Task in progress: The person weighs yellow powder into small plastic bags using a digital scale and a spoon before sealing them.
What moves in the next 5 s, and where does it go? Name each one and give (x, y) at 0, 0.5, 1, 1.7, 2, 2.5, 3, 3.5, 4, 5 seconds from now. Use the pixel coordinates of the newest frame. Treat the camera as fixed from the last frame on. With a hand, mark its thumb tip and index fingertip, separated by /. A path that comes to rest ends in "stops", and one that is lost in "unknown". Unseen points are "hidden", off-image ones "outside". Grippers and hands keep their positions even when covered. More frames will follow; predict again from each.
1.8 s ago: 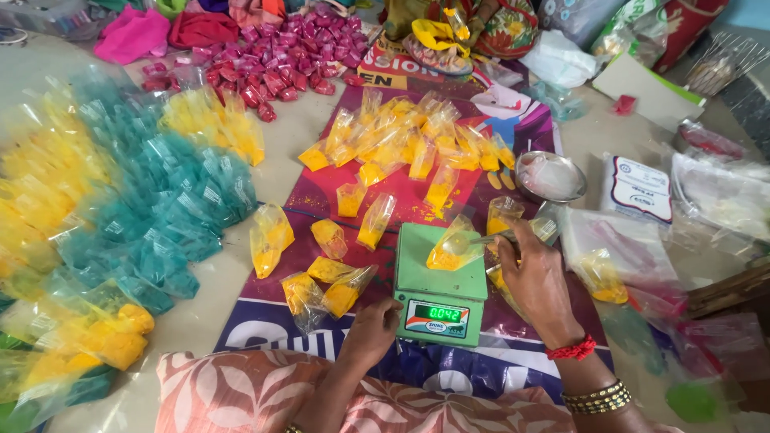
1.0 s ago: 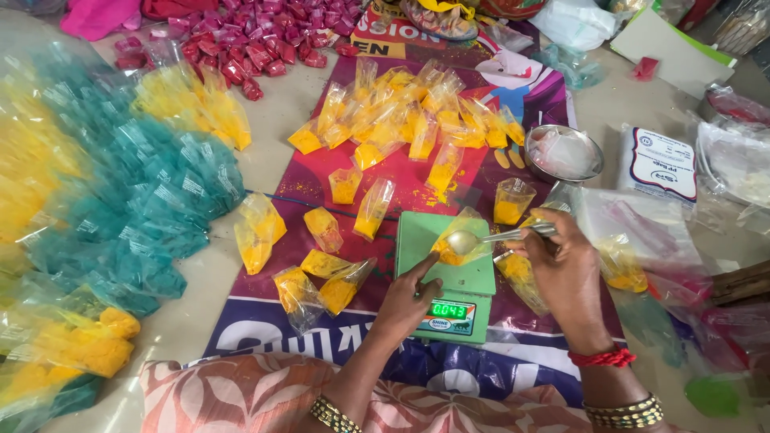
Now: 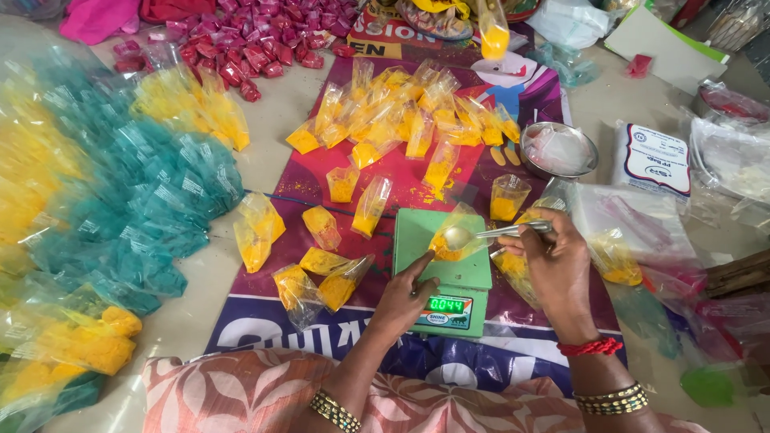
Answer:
metal spoon: (493, 232) (506, 230) (491, 234) (607, 254) (643, 304) (593, 306) (576, 292) (606, 295) (668, 244) (644, 249)
small plastic bag of yellow powder: (455, 237) (456, 236) (453, 234) (463, 231) (463, 231) (463, 231) (463, 231) (463, 231) (463, 231) (396, 248)
left hand: (436, 283)/(432, 252) (437, 284)/(430, 250) (438, 284)/(432, 250) (421, 281)/(418, 253) (414, 281)/(413, 258) (413, 283)/(413, 261) (414, 284)/(414, 263) (410, 285)/(412, 267) (410, 282)/(410, 262) (384, 229)/(382, 227)
right hand: (522, 228)/(526, 211) (539, 226)/(543, 212) (516, 233)/(515, 219) (662, 273)/(663, 266) (697, 313)/(698, 304) (632, 310)/(627, 301) (601, 304)/(590, 285) (631, 302)/(625, 291) (720, 305)/(714, 297) (671, 308)/(673, 302)

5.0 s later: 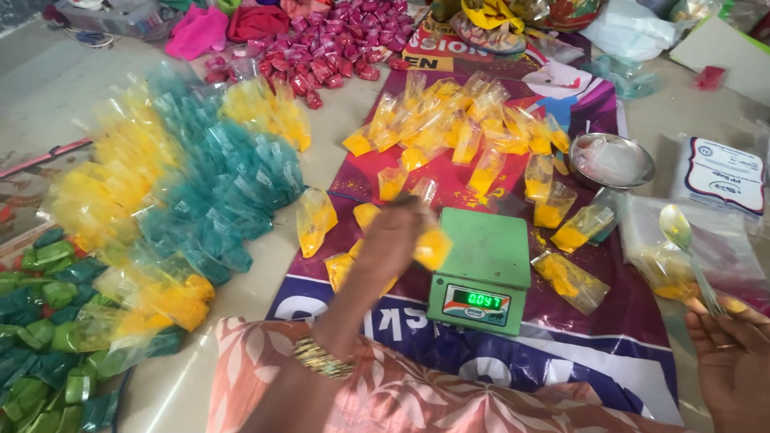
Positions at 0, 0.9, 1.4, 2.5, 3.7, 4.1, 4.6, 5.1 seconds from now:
metal spoon: (692, 259) (672, 257) (670, 254) (711, 254) (678, 251) (683, 295) (627, 309) (609, 299)
small plastic bag of yellow powder: (430, 242) (221, 281) stops
small plastic bag of yellow powder: (312, 229) (312, 213) (307, 224) (493, 241) (487, 235) stops
left hand: (419, 221)/(418, 220) (325, 226)/(319, 213) (301, 218)/(301, 214) (504, 227)/(509, 215) (391, 250)/(392, 241) stops
right hand: (722, 322)/(723, 316) (709, 315)/(703, 307) (699, 306)/(690, 306) (754, 318)/(757, 301) (728, 304)/(721, 291) (741, 315)/(736, 301) (660, 313)/(660, 306) (630, 308)/(638, 301)

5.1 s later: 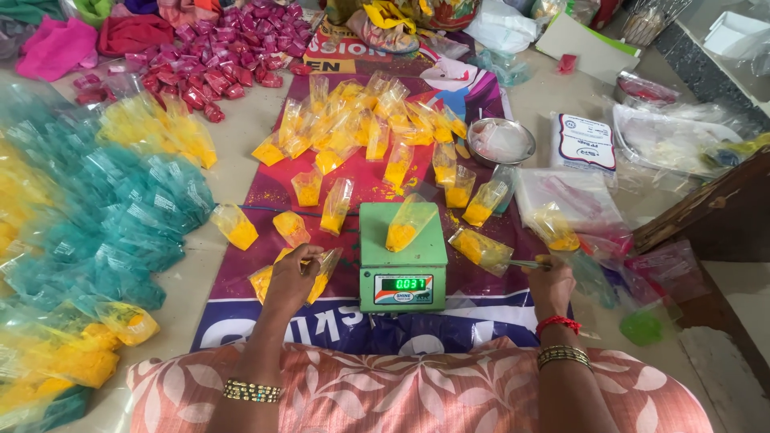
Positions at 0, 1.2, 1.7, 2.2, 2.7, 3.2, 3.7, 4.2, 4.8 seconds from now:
metal spoon: (517, 262) (517, 268) (505, 257) (506, 254) (518, 240) (458, 214) (499, 206) (538, 264) (505, 265)
right hand: (534, 267)/(539, 259) (555, 279)/(550, 272) (523, 265)/(526, 258) (538, 271)/(537, 263) (560, 270)/(559, 258) (500, 229)/(491, 218) (538, 231)/(528, 214) (569, 266)/(569, 257) (526, 272)/(525, 264)

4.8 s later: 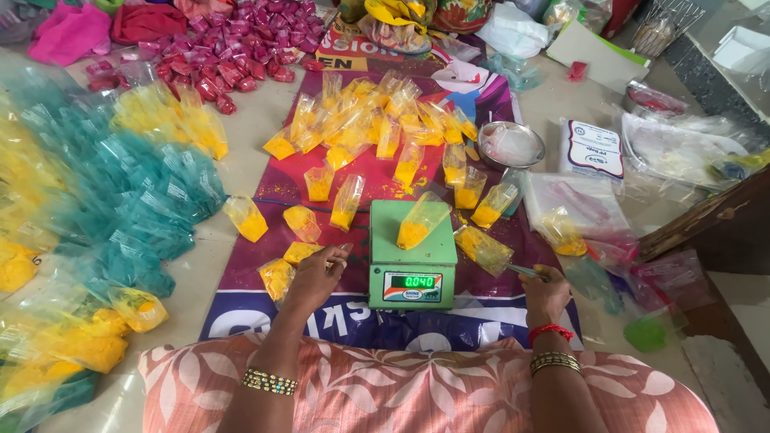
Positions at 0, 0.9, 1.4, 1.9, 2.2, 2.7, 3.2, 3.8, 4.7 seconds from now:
metal spoon: (515, 267) (493, 254) (523, 260) (518, 231) (491, 214) (459, 218) (556, 215) (566, 234) (521, 190)
right hand: (535, 275)/(535, 266) (517, 271)/(517, 261) (566, 283)/(556, 276) (558, 265)/(558, 255) (533, 239)/(528, 226) (502, 250)/(489, 226) (602, 246)/(604, 236) (598, 244)/(593, 230) (542, 197)/(528, 182)

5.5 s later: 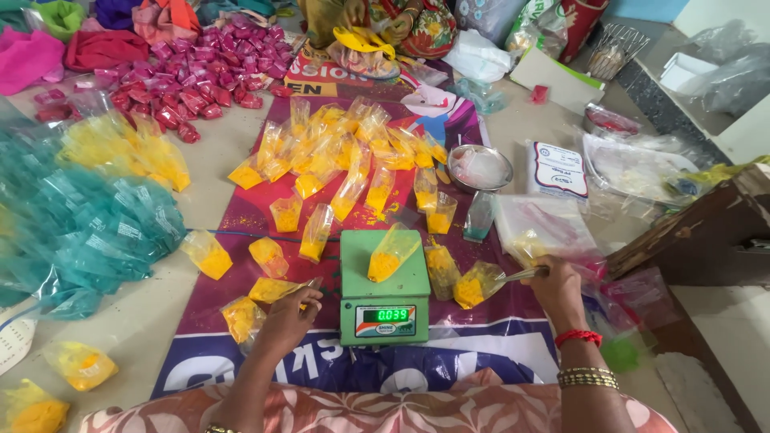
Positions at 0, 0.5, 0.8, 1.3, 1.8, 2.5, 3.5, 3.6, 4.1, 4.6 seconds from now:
metal spoon: (515, 277) (518, 278) (519, 279) (519, 254) (446, 240) (510, 251) (509, 260) (497, 249) (416, 233) (405, 244)
right hand: (531, 271)/(529, 262) (544, 279)/(545, 267) (557, 278)/(547, 268) (570, 270)/(564, 263) (491, 250)/(482, 238) (565, 282)/(560, 270) (568, 283)/(567, 274) (555, 269)/(553, 259) (454, 224)/(444, 209) (438, 229)/(429, 216)

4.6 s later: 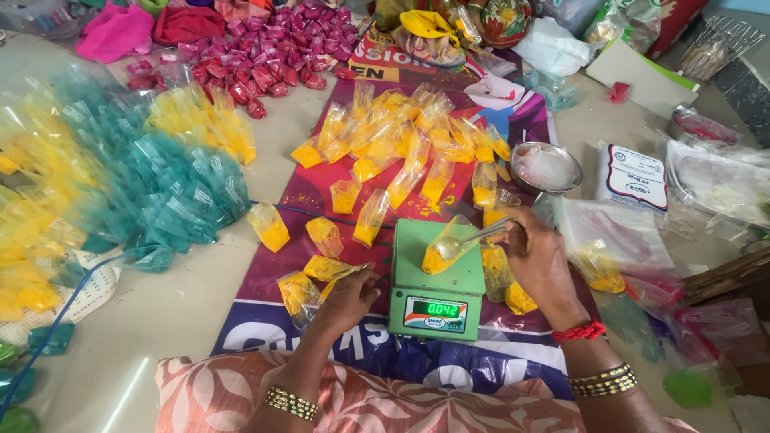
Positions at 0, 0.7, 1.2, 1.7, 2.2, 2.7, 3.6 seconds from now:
metal spoon: (474, 237) (587, 257) (597, 259) (609, 278) (600, 273) (503, 219) (487, 234)
left hand: (378, 292)/(373, 268) (384, 283)/(382, 263) (464, 232)/(461, 214) (478, 242)/(474, 224) (429, 256)/(430, 239) (388, 273)/(390, 260) (387, 275)/(388, 260)
right hand: (512, 226)/(503, 211) (653, 291)/(652, 280) (666, 292)/(665, 283) (669, 289)/(665, 281) (648, 289)/(643, 273) (556, 216)/(548, 197) (534, 227)/(526, 215)

